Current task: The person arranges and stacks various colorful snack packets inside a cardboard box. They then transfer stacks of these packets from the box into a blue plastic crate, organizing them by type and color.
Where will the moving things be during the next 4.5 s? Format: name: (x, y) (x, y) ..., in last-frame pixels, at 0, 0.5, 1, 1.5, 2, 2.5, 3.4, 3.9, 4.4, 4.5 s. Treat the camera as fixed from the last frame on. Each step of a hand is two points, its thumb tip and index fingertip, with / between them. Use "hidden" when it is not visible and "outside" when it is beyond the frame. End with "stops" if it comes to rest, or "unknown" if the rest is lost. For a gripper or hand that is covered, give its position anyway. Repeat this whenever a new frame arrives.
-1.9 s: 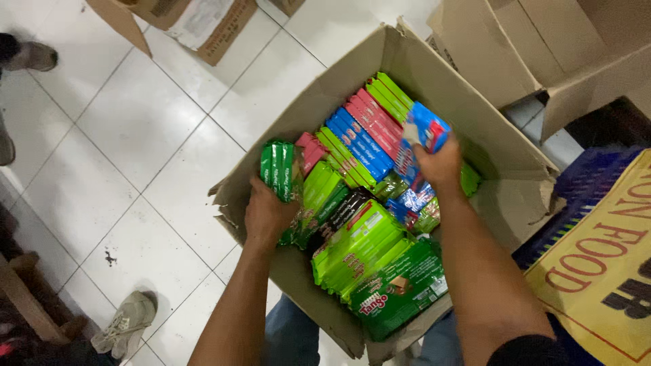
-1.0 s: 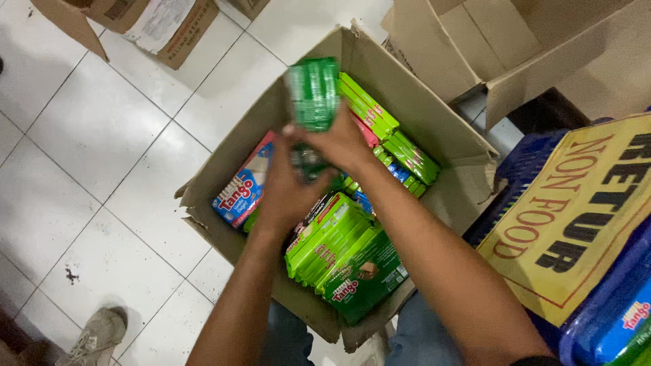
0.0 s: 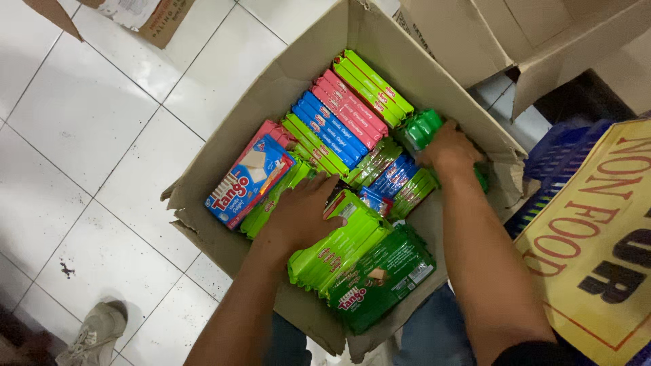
dark green wafer packet stack: (432, 137) (425, 145) (437, 150) (431, 149) (432, 148) (430, 147) (424, 150) stops
blue and pink Tango packets: (249, 181) (249, 181) (249, 181) (249, 181) (249, 181) (249, 181) (247, 175) (237, 165) hidden hidden
lime green Tango packet stack: (334, 236) (334, 236) (334, 236) (334, 236) (334, 236) (334, 236) (319, 250) (287, 179) (253, 158) (249, 160)
left hand: (345, 217)/(336, 175) (344, 221)/(333, 178) (345, 220)/(334, 177) (343, 223)/(332, 180) (339, 223)/(330, 181) (307, 220)/(320, 194) (203, 226)/(218, 190) (187, 220)/(194, 186) (193, 217)/(185, 178) (192, 218)/(187, 178)
right hand: (426, 163)/(455, 128) (416, 156)/(435, 116) (419, 154)/(430, 115) (404, 155)/(405, 116) (409, 153)/(405, 116) (406, 153)/(405, 117) (356, 252)/(318, 231) (312, 203)/(281, 166) (268, 200)/(242, 182) (305, 216)/(304, 203)

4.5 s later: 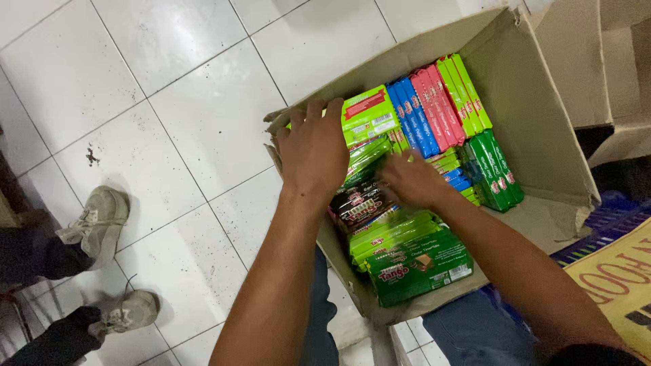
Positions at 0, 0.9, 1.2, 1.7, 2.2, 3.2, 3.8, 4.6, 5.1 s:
lime green Tango packet stack: (364, 115) (334, 122) stops
black chocolate wafer packets: (361, 203) (361, 203) (368, 198) (356, 205) (346, 210) (429, 179) (428, 182) (432, 174) (435, 175)
dark green Tango packet stack: (421, 264) (421, 264) (421, 264) (421, 264) (421, 264) (421, 264) (421, 264) (421, 264) (404, 269)
left hand: (329, 142)/(337, 105) (378, 157)/(394, 121) (379, 157)/(395, 123) (380, 158)/(397, 127) (383, 161)/(400, 130) (389, 158)/(419, 127) (398, 164)/(411, 133) (397, 164)/(413, 136) (401, 170)/(414, 139)
right hand: (380, 185)/(384, 174) (408, 205)/(428, 181) (409, 187)/(420, 189) (400, 188)/(399, 197) (369, 214)/(363, 194) (447, 188)/(434, 168) (441, 175)/(427, 162) (428, 187)/(417, 174) (421, 273)/(397, 248)

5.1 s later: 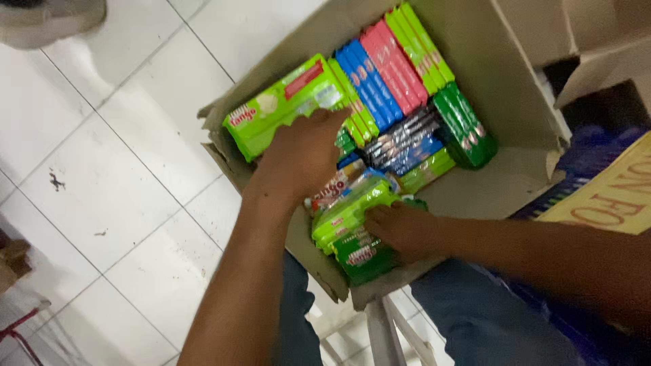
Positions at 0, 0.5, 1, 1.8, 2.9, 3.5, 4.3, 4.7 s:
dark green Tango packet stack: (378, 244) (434, 189) (454, 152) (463, 149) (484, 159) (502, 163) (511, 168) (516, 168)
lime green and blue packet bunch: (352, 210) (352, 210) (352, 210) (359, 212) (363, 218) (418, 83) (403, 82) (403, 82)
white and brown Tango packet: (335, 186) (335, 186) (335, 186) (335, 186) (335, 186) (335, 186) (348, 189) hidden
left hand: (338, 147)/(349, 110) (334, 156)/(349, 121) (334, 150)/(349, 118) (366, 201)/(361, 187) (381, 233)/(348, 188) (440, 109)/(394, 71) (360, 208)/(356, 198) (337, 200)/(333, 188)
right hand: (393, 246)/(365, 225) (457, 188)/(409, 170) (446, 161)/(438, 153) (453, 155)/(446, 145) (447, 151)/(490, 130) (459, 158)/(496, 149) (466, 165)/(504, 148) (468, 166)/(502, 149)

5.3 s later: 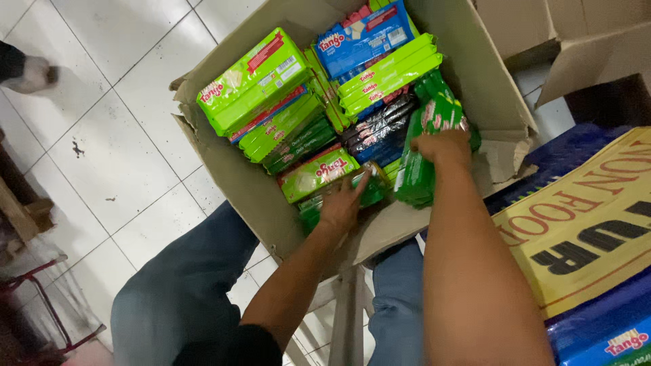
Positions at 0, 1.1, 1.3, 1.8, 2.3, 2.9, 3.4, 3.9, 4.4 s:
dark green Tango packet stack: (429, 147) (428, 129) (425, 128) (430, 126) (394, 142) (394, 173) (404, 154) (411, 144) (406, 145)
dark green Choco Tiramisu packets: (343, 198) (324, 203) (327, 203) (325, 195) (295, 204) (297, 202) (318, 195) (324, 196) (328, 195)
left hand: (356, 207)/(368, 171) (383, 197)/(370, 185) (382, 200)/(374, 195) (307, 234)/(316, 223) (292, 159)/(318, 142) (289, 160)/(318, 132) (307, 164)/(324, 151) (337, 232)/(357, 197) (323, 232)/(350, 203)
right hand: (416, 149)/(455, 138) (410, 134)/(430, 126) (415, 146)/(438, 117) (422, 138)/(404, 112) (398, 151)/(380, 129) (375, 169)/(413, 169) (392, 146)/(424, 154) (399, 142)/(420, 159) (379, 137)/(412, 157)

